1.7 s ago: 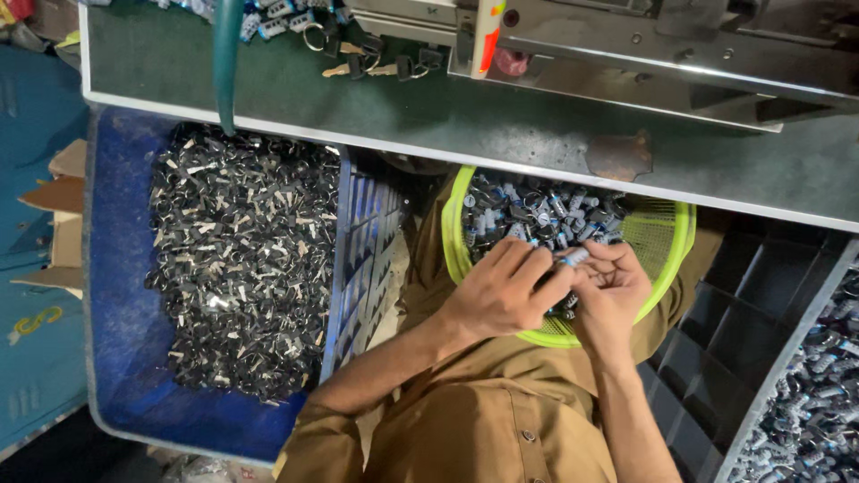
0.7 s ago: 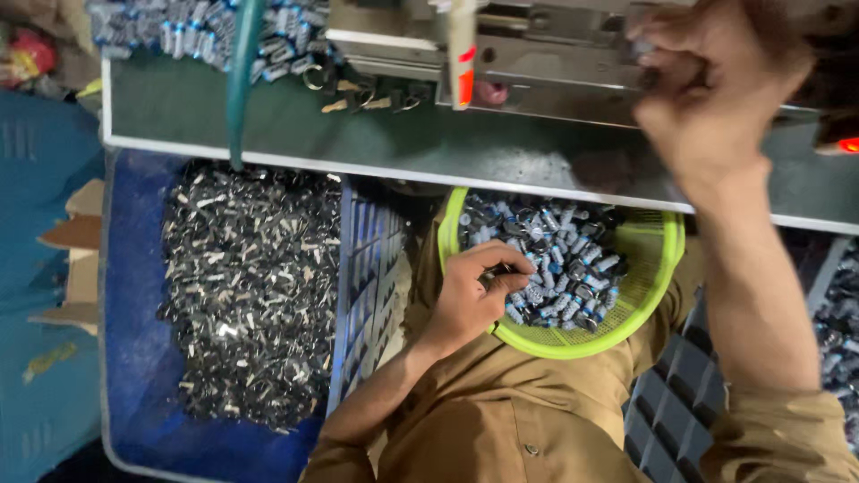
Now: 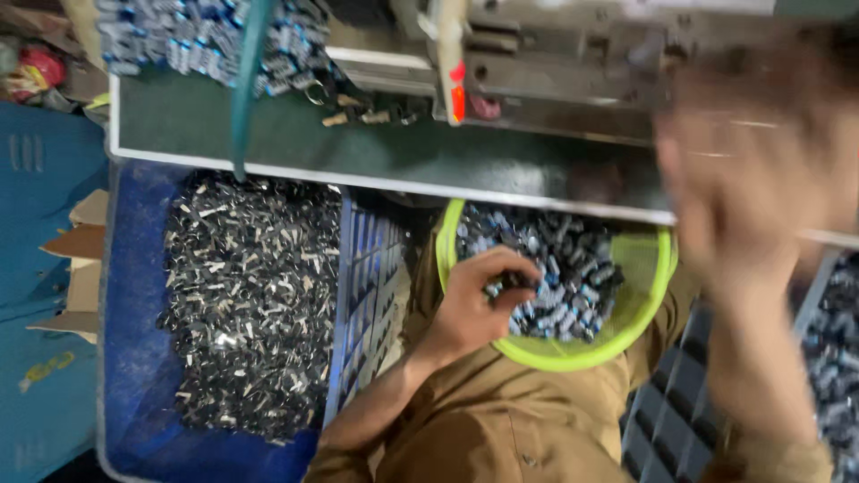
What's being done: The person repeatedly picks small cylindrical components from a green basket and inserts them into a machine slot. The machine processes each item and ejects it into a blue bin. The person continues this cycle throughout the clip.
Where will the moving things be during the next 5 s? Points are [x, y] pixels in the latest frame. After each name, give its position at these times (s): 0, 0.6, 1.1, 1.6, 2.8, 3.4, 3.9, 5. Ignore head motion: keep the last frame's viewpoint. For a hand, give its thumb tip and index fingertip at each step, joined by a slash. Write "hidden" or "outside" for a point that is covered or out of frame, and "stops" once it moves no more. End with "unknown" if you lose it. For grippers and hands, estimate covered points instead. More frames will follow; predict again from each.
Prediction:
grey and blue lock cylinder: [660, 46] [641, 56] hidden hidden hidden hidden hidden hidden
grey and blue lock cylinder: hidden [572, 276] [656, 246] [557, 303] [552, 338] [575, 363] [568, 299] [650, 61]
left hand: [528, 294]/[534, 275] [551, 283]/[537, 277] [420, 261]/[420, 243] [546, 310]/[548, 288] [568, 345]/[549, 310] [557, 348]/[577, 334] [536, 309]/[548, 279] [502, 253]/[501, 249]
right hand: [663, 158]/[684, 127] [575, 282]/[598, 272] [628, 252]/[670, 237] [562, 301]/[561, 278] [554, 328]/[550, 319] [574, 352]/[555, 341] [563, 291]/[570, 280] [555, 280]/[556, 274]

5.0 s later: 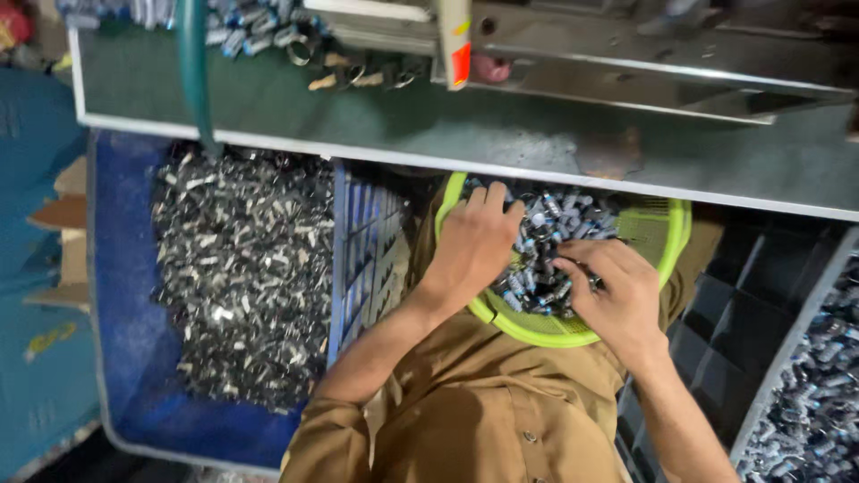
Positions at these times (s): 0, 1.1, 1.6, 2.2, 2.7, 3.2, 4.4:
grey and blue lock cylinder: hidden [592, 265] [624, 172] [677, 13] outside outside hidden
grey and blue lock cylinder: hidden hidden hidden hidden [552, 266] [550, 260] outside
black-headed keys on ring: hidden [546, 272] [547, 268] [529, 272] [502, 279] hidden hidden
left hand: [505, 228]/[504, 223] [557, 283]/[551, 269] [544, 275]/[552, 271] [567, 280]/[555, 285] [542, 273]/[536, 253] [528, 271]/[529, 267] [526, 281]/[529, 280]
right hand: [560, 257]/[562, 251] [589, 268]/[629, 257] outside [736, 23]/[706, 27] [564, 264]/[562, 258] [561, 263]/[581, 252] [727, 104]/[707, 80]

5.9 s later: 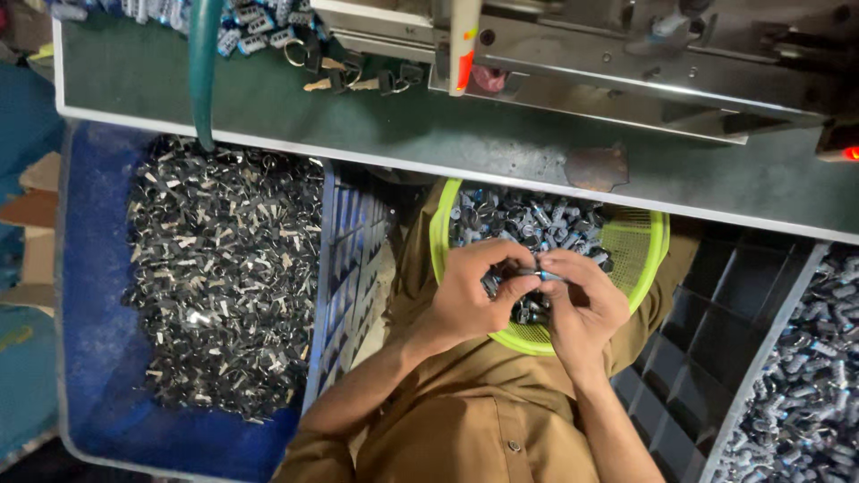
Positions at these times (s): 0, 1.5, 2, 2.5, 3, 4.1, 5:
grey and blue lock cylinder: [550, 274] [668, 27] [668, 27] [668, 27] hidden hidden hidden
grey and blue lock cylinder: hidden hidden [543, 282] [556, 278] [545, 293] [681, 7] [638, 35]
black-headed keys on ring: [517, 272] [500, 287] [488, 295] hidden hidden hidden hidden
black-headed keys on ring: hidden hidden [508, 282] [518, 279] [502, 311] hidden hidden
left hand: [537, 280]/[532, 266] [534, 284]/[536, 293] [536, 286]/[530, 278] [531, 289]/[530, 276] [540, 319]/[551, 285] [503, 294]/[508, 289] [509, 279]/[526, 267]
right hand: [545, 277]/[551, 265] [702, 114]/[695, 105] [526, 286]/[533, 268] [543, 277]/[564, 260] [547, 284]/[557, 277] [695, 47]/[706, 11] [523, 311]/[538, 282]

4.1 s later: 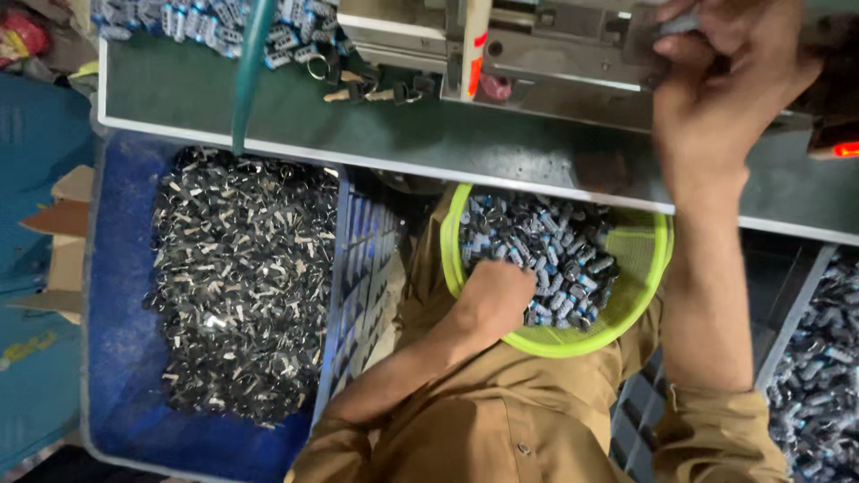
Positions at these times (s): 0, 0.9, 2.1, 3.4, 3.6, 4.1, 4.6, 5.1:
grey and blue lock cylinder: [678, 23] [638, 49] hidden hidden hidden hidden hidden hidden
grey and blue lock cylinder: hidden [574, 304] [553, 281] [661, 35] [661, 35] [661, 35] hidden hidden
grey and blue lock cylinder: hidden hidden hidden [530, 263] [537, 279] [558, 267] [729, 66] outside
left hand: [512, 300]/[516, 296] [517, 283]/[533, 271] [526, 299]/[534, 287] [513, 270]/[518, 278] [528, 284]/[528, 261] [524, 292]/[530, 289] [524, 300]/[520, 275] [531, 297]/[534, 285]
right hand: [691, 59]/[699, 26] [531, 316]/[546, 287] [547, 294]/[564, 275] [521, 271]/[526, 245] [542, 287]/[540, 271] [559, 268]/[583, 259] [700, 55]/[759, 62] [720, 6]/outside

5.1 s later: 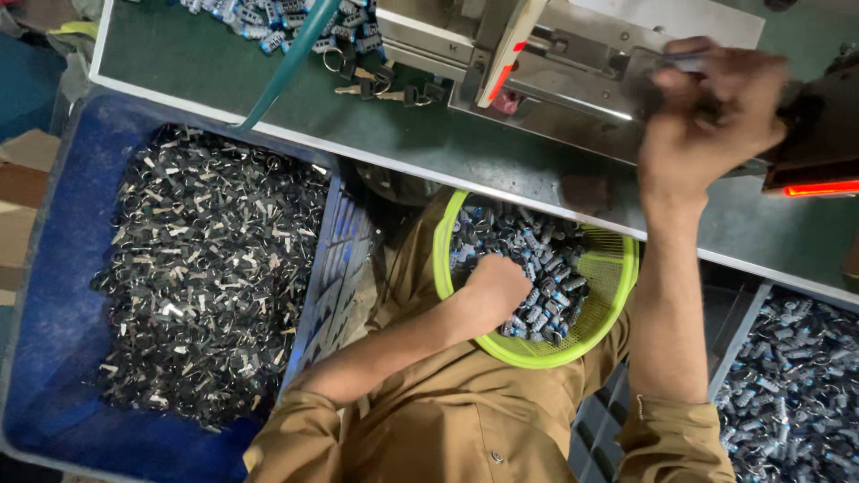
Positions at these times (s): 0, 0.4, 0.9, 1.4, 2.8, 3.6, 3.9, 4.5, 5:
grey and blue lock cylinder: [685, 60] [670, 59] [650, 78] [650, 78] hidden hidden hidden hidden hidden
grey and blue lock cylinder: hidden hidden hidden [548, 279] [677, 87] [635, 93] [620, 96] hidden hidden
grey and blue lock cylinder: hidden hidden hidden hidden hidden hidden hidden [546, 288] [575, 290]
black-headed keys on ring: hidden hidden hidden hidden hidden hidden hidden [523, 286] [514, 306]
left hand: [502, 314]/[506, 302] [537, 321]/[517, 307] [520, 297]/[512, 278] [536, 290]/[538, 269] [509, 317]/[508, 283] [453, 279]/[453, 279] [495, 294]/[485, 292] [531, 291]/[532, 281] [525, 314]/[521, 308]
right hand: [694, 70]/[712, 62] [669, 72]/[694, 65] [519, 289]/[539, 255] [545, 290]/[558, 285] [681, 104]/[689, 96] [553, 312]/[560, 304] [531, 258]/[539, 243] [557, 299]/[551, 283] [574, 281]/[600, 290]

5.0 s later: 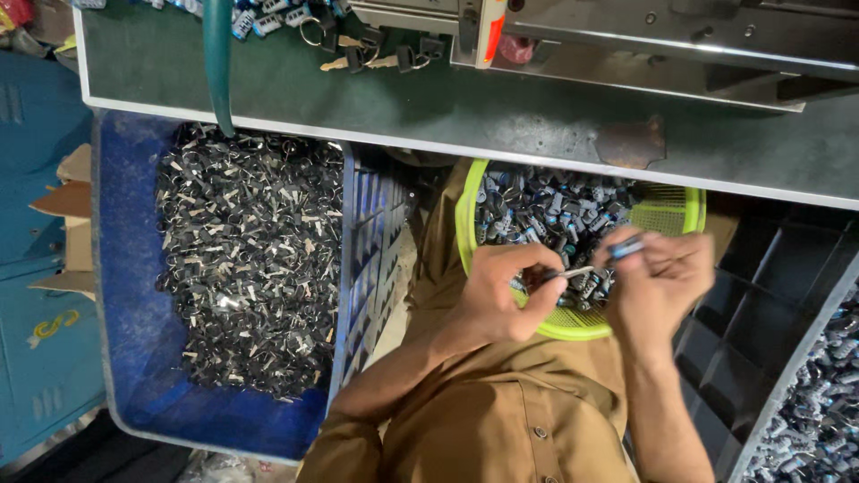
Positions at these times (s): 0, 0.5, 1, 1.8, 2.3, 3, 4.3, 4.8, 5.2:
grey and blue lock cylinder: [625, 248] [660, 148] outside outside hidden hidden hidden hidden hidden
grey and blue lock cylinder: hidden hidden hidden [589, 252] [592, 267] [726, 179] outside outside outside
black-headed keys on ring: hidden hidden hidden [564, 251] [554, 267] [547, 257] [525, 265] [517, 263] [512, 266]
left hand: [566, 283]/[561, 277] [521, 300]/[513, 299] [517, 229]/[510, 235] [561, 252]/[572, 231] [577, 271]/[569, 257] [553, 265]/[553, 259] [551, 249]/[550, 277] [552, 256]/[551, 276] [550, 263]/[537, 225]
right hand: [623, 238]/[656, 245] outside [637, 206]/[623, 201] [574, 262]/[587, 246] [596, 266]/[600, 257] [707, 168]/[763, 167] outside [751, 72]/[743, 75] [564, 262]/[570, 260]

